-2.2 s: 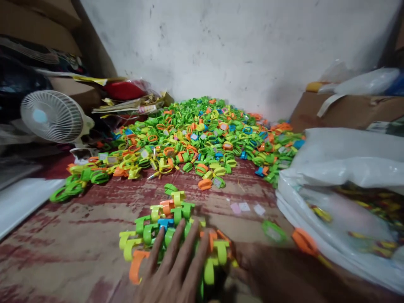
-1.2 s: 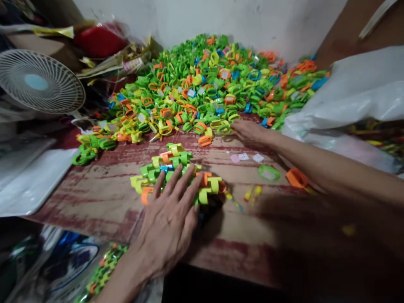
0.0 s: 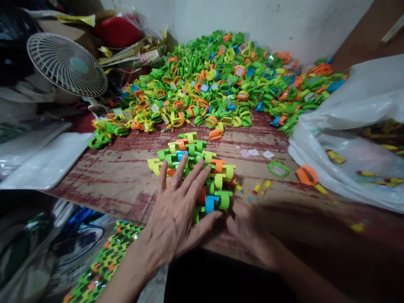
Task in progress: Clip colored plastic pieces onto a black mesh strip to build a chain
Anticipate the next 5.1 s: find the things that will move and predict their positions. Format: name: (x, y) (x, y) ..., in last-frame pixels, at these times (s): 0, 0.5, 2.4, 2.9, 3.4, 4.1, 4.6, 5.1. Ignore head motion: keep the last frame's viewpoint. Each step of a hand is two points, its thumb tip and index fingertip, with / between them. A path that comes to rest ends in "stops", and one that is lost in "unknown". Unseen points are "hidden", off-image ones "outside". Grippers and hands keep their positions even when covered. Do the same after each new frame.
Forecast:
green plastic watch-shaped piece: hidden hidden hidden hidden (205, 115) (231, 180) (225, 187) hidden
left hand: (224, 214)/(213, 168) (229, 202)/(226, 166) (206, 182)/(203, 178) unknown
right hand: (228, 208)/(220, 213) (243, 193)/(240, 192) (237, 158)/(232, 167) (189, 118)/(190, 122) (206, 126)/(207, 127) (225, 191)/(219, 192) (224, 196)/(216, 194) unknown

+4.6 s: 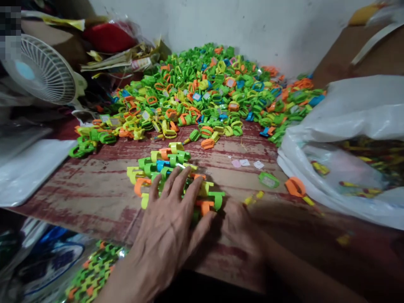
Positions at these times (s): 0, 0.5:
left hand: (214, 205)/(205, 174) (223, 198)/(213, 173)

